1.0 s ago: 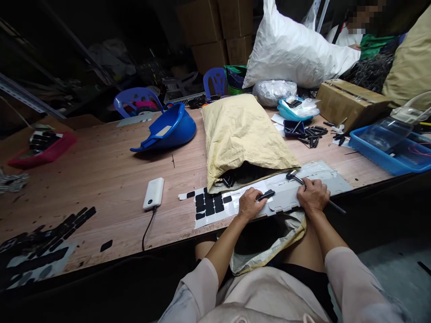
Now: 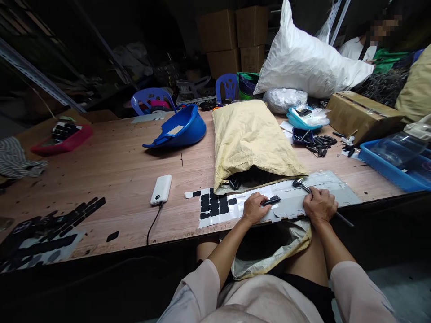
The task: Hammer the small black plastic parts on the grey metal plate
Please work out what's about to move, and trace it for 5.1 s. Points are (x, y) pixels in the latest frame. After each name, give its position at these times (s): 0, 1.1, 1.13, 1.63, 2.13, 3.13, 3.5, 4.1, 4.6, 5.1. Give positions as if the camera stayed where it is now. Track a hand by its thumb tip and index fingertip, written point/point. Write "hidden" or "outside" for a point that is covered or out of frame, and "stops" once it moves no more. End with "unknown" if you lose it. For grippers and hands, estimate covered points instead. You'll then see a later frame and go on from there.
small metal hammer: (319, 198) (291, 215) (290, 214) (295, 209) (315, 195) hidden hidden (318, 196) stops
left hand: (268, 206)/(269, 202) (271, 204)/(271, 201) (270, 205)/(271, 201) (270, 204)/(270, 201) (268, 206)/(268, 202) (331, 191)/(312, 142) (318, 181)/(324, 139) (302, 204)/(299, 167) (285, 201)/(289, 197) (243, 176)/(241, 176)
right hand: (310, 194)/(310, 189) (290, 212)/(284, 202) (290, 212)/(284, 202) (292, 206)/(286, 196) (306, 190)/(304, 185) unknown

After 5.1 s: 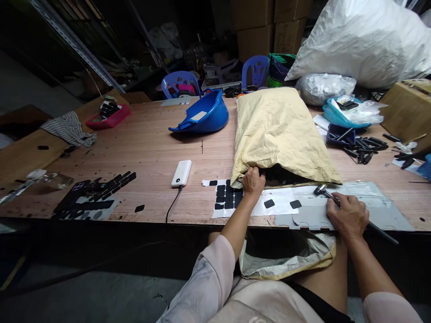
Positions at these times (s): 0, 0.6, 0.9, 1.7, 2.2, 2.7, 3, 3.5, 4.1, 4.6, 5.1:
small metal hammer: (348, 210) (347, 210) (347, 210) (314, 225) (341, 213) (340, 208) (341, 208) (341, 209) (341, 210) (340, 210) (321, 221)
small black plastic part: hidden (286, 203) (285, 203) (287, 201) (288, 203) (291, 219) (280, 247) hidden hidden hidden hidden
left hand: (263, 172)/(260, 172) (282, 207)/(282, 203) (284, 206)/(283, 201) (286, 205)/(286, 200) (286, 207)/(285, 202) (291, 224)/(288, 219) (279, 254)/(279, 245) (329, 237)/(329, 203) (248, 183)/(246, 184) (284, 208)/(285, 203) (284, 206)/(285, 202)
right hand: (332, 198)/(333, 195) (332, 198)/(332, 195) (332, 198)/(333, 198) (302, 212)/(300, 205) (322, 201)/(321, 197) (325, 197)/(325, 194) (325, 197)/(325, 194) (325, 198)/(325, 195) (325, 198)/(325, 194) (325, 198)/(325, 194) (312, 208)/(308, 202)

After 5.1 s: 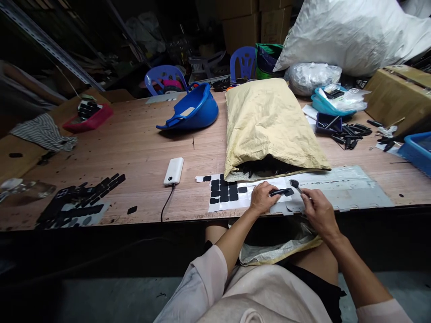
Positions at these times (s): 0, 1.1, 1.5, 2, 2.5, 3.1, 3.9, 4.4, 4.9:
small metal hammer: (312, 205) (331, 193) stops
small black plastic part: (279, 192) (281, 191) (286, 216) hidden hidden hidden hidden hidden hidden
left hand: (279, 195)/(279, 191) (279, 195)/(279, 190) (284, 219)/(285, 215) (282, 237)/(285, 229) (281, 177)/(280, 172) (264, 169)/(290, 170) (279, 175)/(277, 168) (271, 156)/(268, 150) (264, 158)/(264, 157)
right hand: (304, 194)/(300, 189) (317, 184)/(313, 180) stops

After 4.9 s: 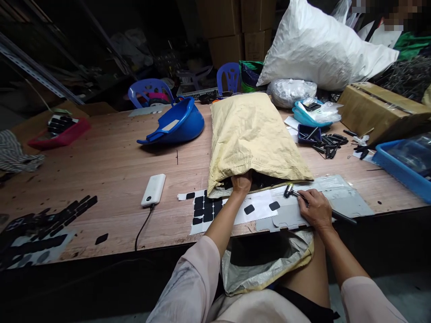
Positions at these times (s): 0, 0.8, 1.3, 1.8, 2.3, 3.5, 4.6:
small metal hammer: (315, 204) (314, 202) (316, 206) (295, 226) (289, 229) (317, 203) (314, 203)
left hand: (249, 171)/(250, 169) (246, 189)/(250, 179) (265, 208)/(265, 204) (266, 207)/(267, 204) (265, 208)/(267, 204) (262, 261)/(262, 246) (257, 201)/(258, 197)
right hand: (300, 196)/(298, 192) (300, 196)/(297, 192) (299, 199)/(298, 196) (285, 216)/(280, 205) (278, 217)/(271, 206) (301, 194)/(300, 189) (300, 194)/(299, 191)

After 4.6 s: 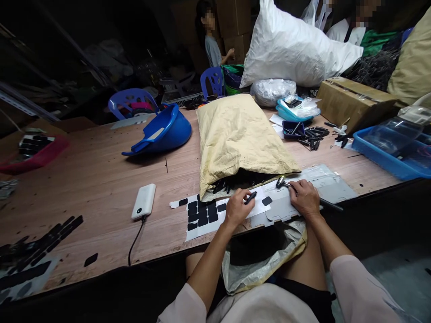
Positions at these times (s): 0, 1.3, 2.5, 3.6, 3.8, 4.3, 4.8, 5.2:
small metal hammer: (304, 194) (306, 197) (285, 214) (302, 188) stops
small black plastic part: (250, 197) (254, 203) (257, 202) (262, 246) hidden hidden hidden hidden
small black plastic part: hidden hidden hidden hidden hidden hidden (240, 194) (255, 202)
left hand: (250, 199)/(251, 195) (256, 205)/(256, 200) (258, 206)/(258, 201) (263, 249)/(263, 243) (262, 254)/(264, 246) (229, 181)/(228, 180) (242, 195)/(240, 193) (257, 206)/(256, 202)
right hand: (291, 187)/(289, 184) (296, 193)/(296, 191) (276, 208)/(271, 199) (290, 188)/(291, 186) stops

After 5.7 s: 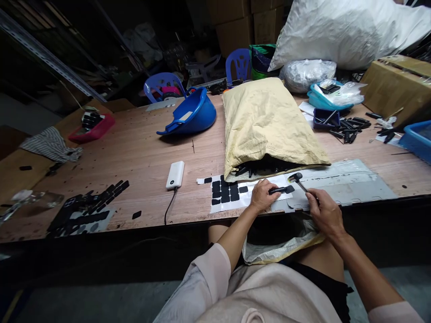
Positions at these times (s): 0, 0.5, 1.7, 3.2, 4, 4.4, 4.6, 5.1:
small metal hammer: (315, 200) (311, 205) (332, 185) (329, 186) (322, 197) (306, 207) (306, 213) (308, 206)
small black plastic part: (277, 190) (278, 189) (285, 214) hidden hidden hidden hidden hidden
small black plastic part: hidden hidden hidden (272, 174) (276, 191) stops
left hand: (278, 193)/(278, 189) (279, 193)/(279, 188) (285, 217)/(283, 213) (274, 178)/(274, 175) (278, 195)/(277, 192) (278, 194)/(277, 190) (279, 194)/(278, 190) (279, 195)/(276, 185)
right hand: (308, 194)/(305, 190) (301, 200)/(296, 192) (318, 181)/(318, 178) (318, 181)/(318, 179) (313, 191)/(311, 189) (300, 205)/(293, 191) (297, 204)/(290, 192) (298, 199)/(293, 187)

